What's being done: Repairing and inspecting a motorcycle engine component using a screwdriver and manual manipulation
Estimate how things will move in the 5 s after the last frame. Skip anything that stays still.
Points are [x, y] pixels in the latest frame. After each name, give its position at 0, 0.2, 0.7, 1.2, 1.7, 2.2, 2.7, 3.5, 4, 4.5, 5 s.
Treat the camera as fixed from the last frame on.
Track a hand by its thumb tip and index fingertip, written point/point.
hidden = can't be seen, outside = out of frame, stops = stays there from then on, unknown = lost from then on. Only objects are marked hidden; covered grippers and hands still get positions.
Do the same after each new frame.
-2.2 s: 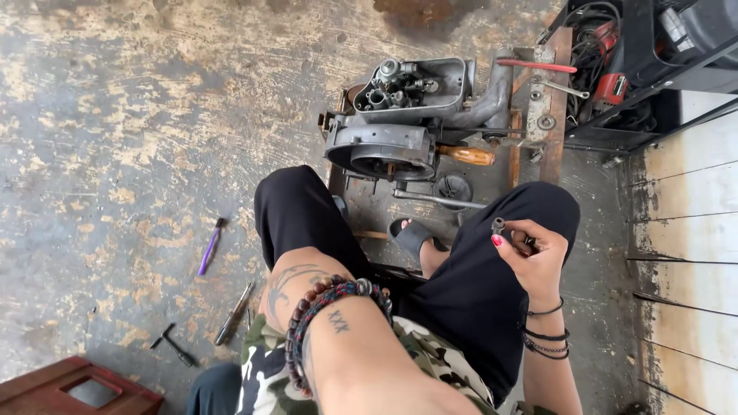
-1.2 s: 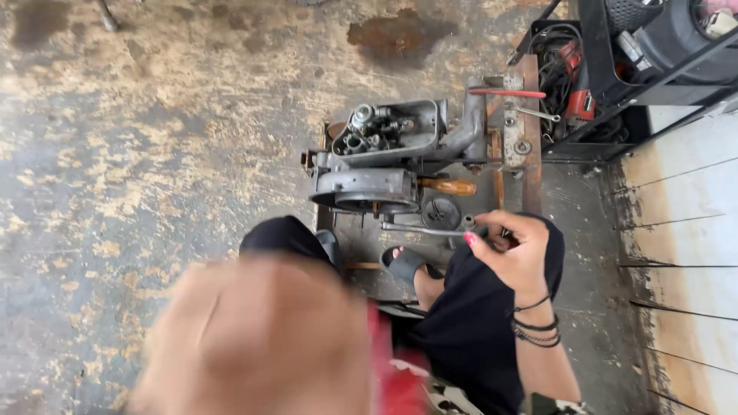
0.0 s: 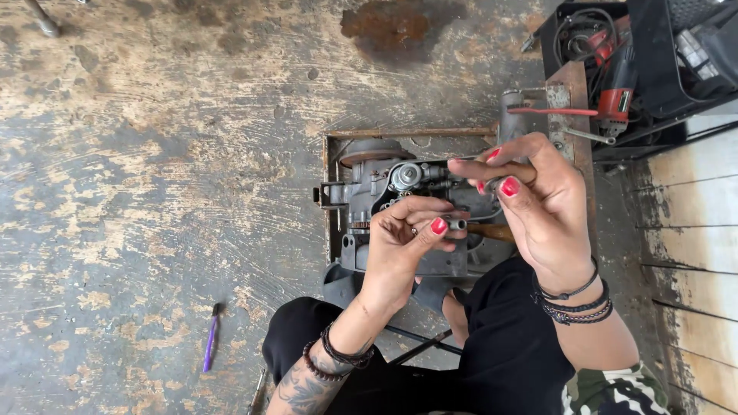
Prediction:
metal sleeve nut: [457, 225] [472, 240] [475, 247] [465, 239] [466, 252] [465, 253] [461, 252] [474, 253] [467, 254] [463, 253] [451, 239]
small metal washer: [494, 187] [482, 215] [482, 234] [464, 225] [499, 248] [530, 257] [530, 256] [480, 249] [473, 251] [468, 251] [441, 225]
left hand: [446, 223]/[449, 208] [461, 240]/[467, 216] [466, 238]/[469, 226] [452, 231]/[454, 225] [460, 241]/[462, 240] [461, 242]/[462, 240] [457, 241]/[460, 240] [472, 262]/[470, 250] [465, 256]/[462, 248] [458, 254]/[458, 246] [439, 227]/[444, 226]
right hand: [500, 180]/[492, 164] [497, 208]/[478, 193] [498, 226]/[466, 204] [477, 221]/[458, 209] [507, 250]/[502, 233] [544, 260]/[527, 248] [546, 254]/[530, 245] [488, 254]/[491, 242] [483, 260]/[487, 259] [480, 256]/[484, 246] [463, 252]/[466, 244]

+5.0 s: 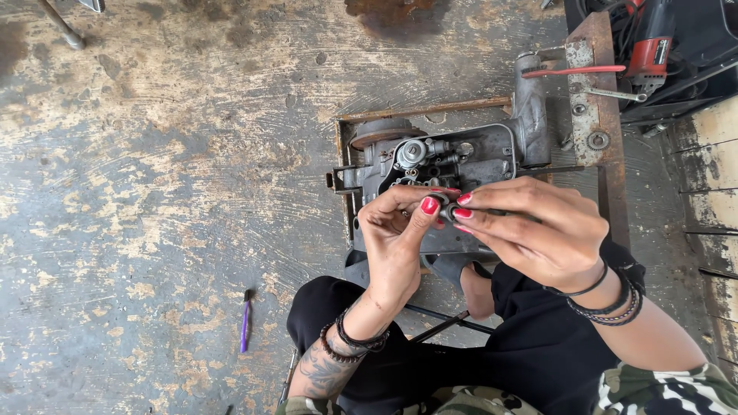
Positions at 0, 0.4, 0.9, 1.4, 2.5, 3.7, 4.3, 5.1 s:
metal sleeve nut: [449, 213] [447, 209] [454, 211] [471, 208] [457, 197] [439, 189] [451, 180] [452, 174]
small metal washer: [439, 199] [439, 191] [447, 189] [458, 202] [443, 197] hidden hidden hidden
left hand: [436, 202]/[443, 200] [436, 198]/[440, 199] [443, 196]/[446, 201] [458, 208]/[462, 190] [452, 211]/[452, 185] [432, 197]/[432, 178] [444, 190]/[444, 174] [442, 179]/[444, 163]
right hand: [461, 225]/[462, 217] [452, 228]/[459, 215] [450, 221]/[454, 200] [469, 217]/[469, 197] [494, 200]/[495, 185] [482, 207]/[503, 175] [460, 202]/[459, 166] [459, 187]/[453, 159]

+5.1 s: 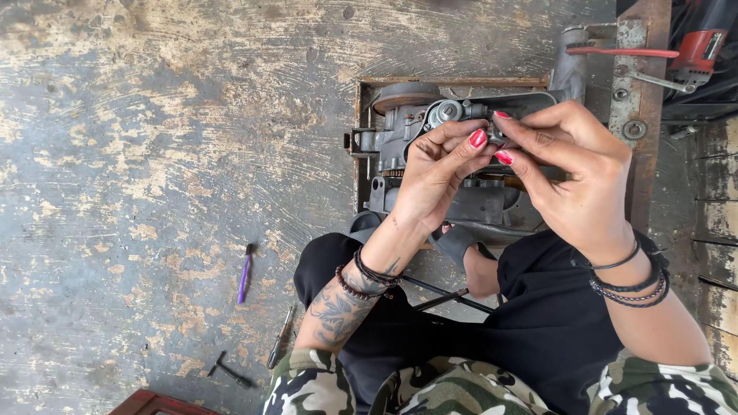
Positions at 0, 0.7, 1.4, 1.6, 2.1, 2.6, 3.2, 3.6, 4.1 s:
metal sleeve nut: [494, 135] [494, 135] [499, 135] [496, 138] [502, 154] [493, 127] [503, 149] [508, 161] [512, 198]
small metal washer: hidden hidden hidden hidden hidden hidden hidden [494, 160] [495, 195]
left hand: [479, 142]/[483, 126] [480, 138]/[479, 123] [494, 147]/[496, 124] [495, 149]/[494, 126] [497, 163]/[497, 130] [481, 140]/[491, 117] [488, 153]/[486, 138] [496, 171]/[489, 135] [499, 206]/[506, 168]
right hand: [504, 147]/[503, 115] [506, 137]/[513, 126] [508, 142]/[527, 122] [512, 144]/[514, 123] [517, 159]/[512, 136] [528, 137]/[519, 110] [509, 151]/[512, 138] [508, 173]/[510, 153] [505, 208]/[511, 189]

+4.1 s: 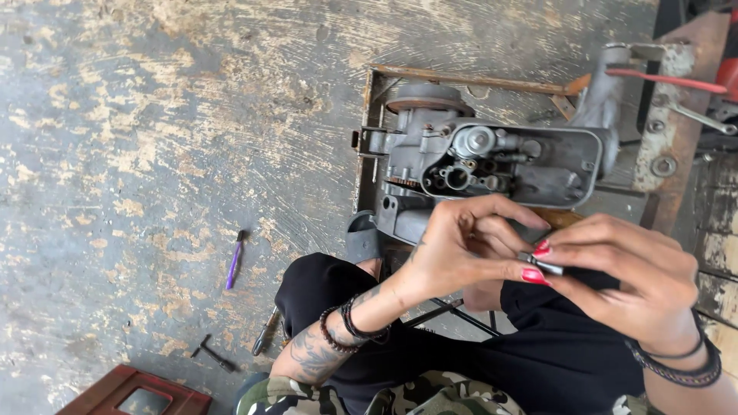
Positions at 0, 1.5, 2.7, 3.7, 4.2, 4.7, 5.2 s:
metal sleeve nut: [547, 266] hidden hidden [523, 151] [524, 147] [528, 143] [576, 213]
left hand: [534, 277]/[543, 228] [545, 184]/[555, 170] [544, 162]/[533, 157] [526, 165]/[512, 154] [527, 161]/[514, 150] [529, 157]/[515, 146] [554, 212]/[553, 146]
right hand: [537, 275]/[546, 254] [454, 206]/[473, 201] [594, 193]/[590, 192] outside/[469, 406] outside/[479, 400] outside/[496, 386] [573, 227]/[581, 202]

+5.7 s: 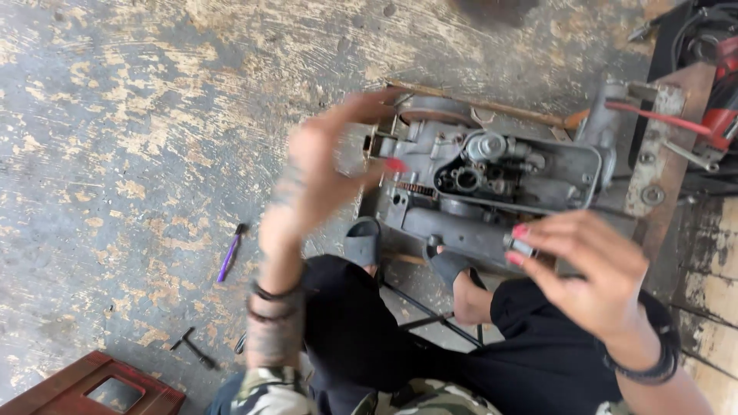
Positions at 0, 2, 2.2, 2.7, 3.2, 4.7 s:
metal sleeve nut: [521, 247] hidden [450, 232] [625, 185] [619, 205] [540, 195]
small metal washer: hidden hidden hidden [632, 182] [637, 216] [531, 194]
left hand: [398, 161]/[396, 93] [332, 91]/[329, 88] [350, 67]/[348, 61] [627, 185]/[635, 161] [643, 211]/[650, 194] [532, 197]/[527, 168]
right hand: [509, 255]/[524, 241] [460, 246]/[442, 243] [441, 239]/[444, 228] [613, 185]/[626, 164] [611, 210]/[634, 202] [538, 199]/[552, 178]

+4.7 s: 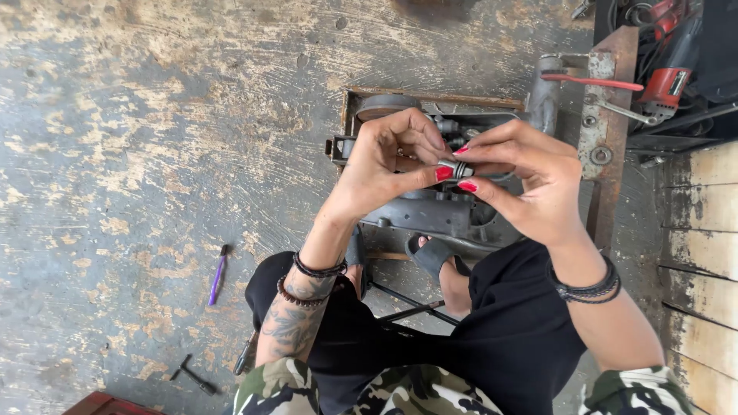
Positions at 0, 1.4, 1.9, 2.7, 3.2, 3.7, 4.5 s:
left hand: [454, 174]/[445, 147] [317, 135]/[301, 108] [307, 134]/[289, 104] [371, 176]/[355, 167] [374, 178]/[364, 162] [365, 168]/[359, 142] [369, 169]/[362, 155]
right hand: [459, 175]/[467, 152] [384, 150]/[378, 162] [385, 150]/[369, 158] [394, 161]/[376, 163] [392, 164]/[376, 157] [389, 161]/[400, 170] [401, 177]/[399, 159]

